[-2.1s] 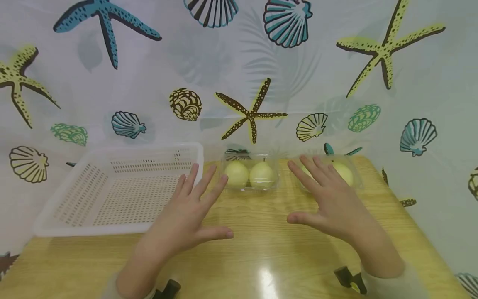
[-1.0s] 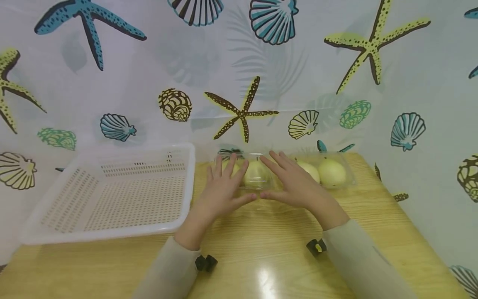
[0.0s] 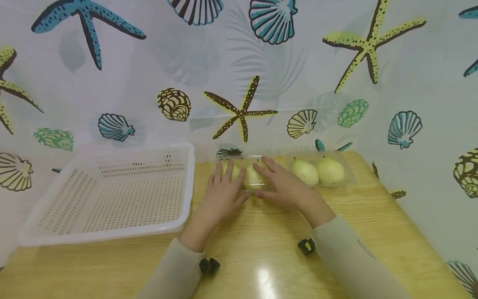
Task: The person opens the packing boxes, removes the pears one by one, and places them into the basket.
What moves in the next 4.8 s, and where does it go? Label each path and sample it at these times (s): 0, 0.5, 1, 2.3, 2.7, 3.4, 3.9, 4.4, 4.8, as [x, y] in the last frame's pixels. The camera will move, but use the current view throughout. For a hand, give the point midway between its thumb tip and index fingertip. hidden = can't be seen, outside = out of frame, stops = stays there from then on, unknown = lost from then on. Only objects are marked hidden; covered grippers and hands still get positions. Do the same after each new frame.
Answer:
clear plastic clamshell box: [243, 173] [249, 182] [250, 188] [253, 203] [255, 207] [256, 211] stops
yellow pear: [230, 173] [235, 182] [238, 188] [240, 205] [242, 209] [244, 215] stops
yellow pear: [255, 174] [260, 184] [261, 190] [266, 204] [268, 207] [270, 212] stops
left hand: [248, 180] [250, 188] [252, 194] [252, 210] [253, 215] [256, 214] [254, 212] [253, 209] [254, 207]
right hand: [255, 177] [260, 185] [264, 190] [267, 203] [267, 209] [269, 212] [265, 211] [264, 209] [267, 207]

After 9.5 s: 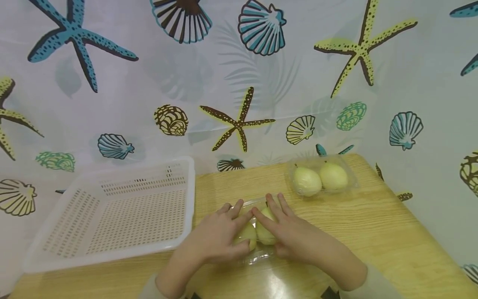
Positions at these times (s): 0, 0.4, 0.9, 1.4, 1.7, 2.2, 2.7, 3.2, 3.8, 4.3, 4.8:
clear plastic clamshell box: [255, 229] [255, 229] [256, 230] [256, 230] [257, 231] [258, 231] [257, 228] [256, 220] [256, 218] [253, 221] [253, 221]
left hand: [254, 220] [251, 218] [250, 218] [254, 221] [256, 223] [249, 209] [237, 192] [242, 197] [243, 200] [248, 211] [251, 217]
right hand: [267, 222] [266, 221] [267, 221] [262, 219] [262, 216] [268, 200] [272, 189] [272, 191] [267, 197] [266, 206] [266, 206]

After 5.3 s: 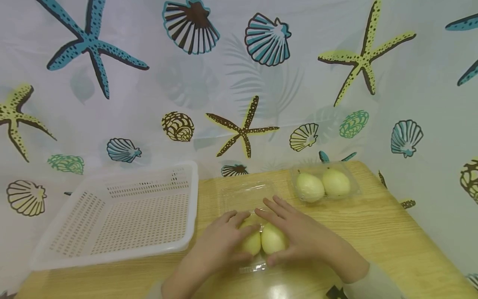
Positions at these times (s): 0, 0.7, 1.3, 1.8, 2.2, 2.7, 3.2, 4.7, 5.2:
yellow pear: [246, 241] [245, 240] [245, 238] [245, 235] [232, 238] [188, 228] [158, 219] [186, 234] [186, 235]
white plastic basket: [122, 215] [122, 215] [122, 215] [122, 215] [122, 215] [122, 215] [122, 215] [137, 215] [138, 215]
left hand: [258, 236] [256, 234] [255, 235] [253, 231] [241, 234] [199, 224] [169, 214] [199, 223] [198, 223]

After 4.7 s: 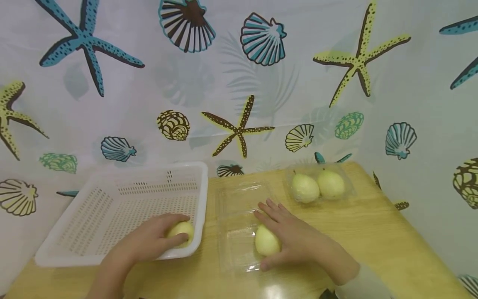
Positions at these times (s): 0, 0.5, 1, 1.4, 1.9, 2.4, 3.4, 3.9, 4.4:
yellow pear: [269, 240] [269, 240] [269, 240] [269, 240] [269, 240] [264, 237] [256, 238] [252, 240] [249, 241]
left hand: [194, 223] [193, 223] [193, 214] [241, 248] [265, 247] [272, 254] [266, 246] [265, 238] [261, 240]

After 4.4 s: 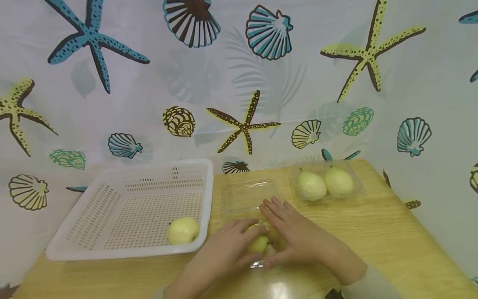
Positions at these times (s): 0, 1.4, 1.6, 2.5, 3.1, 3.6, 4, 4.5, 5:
yellow pear: [255, 238] [254, 237] [248, 232] [158, 203] [146, 222] [148, 231] stops
left hand: [266, 238] [266, 235] [260, 228] [174, 196] [163, 217] [165, 228] [167, 231] [171, 226] [202, 217]

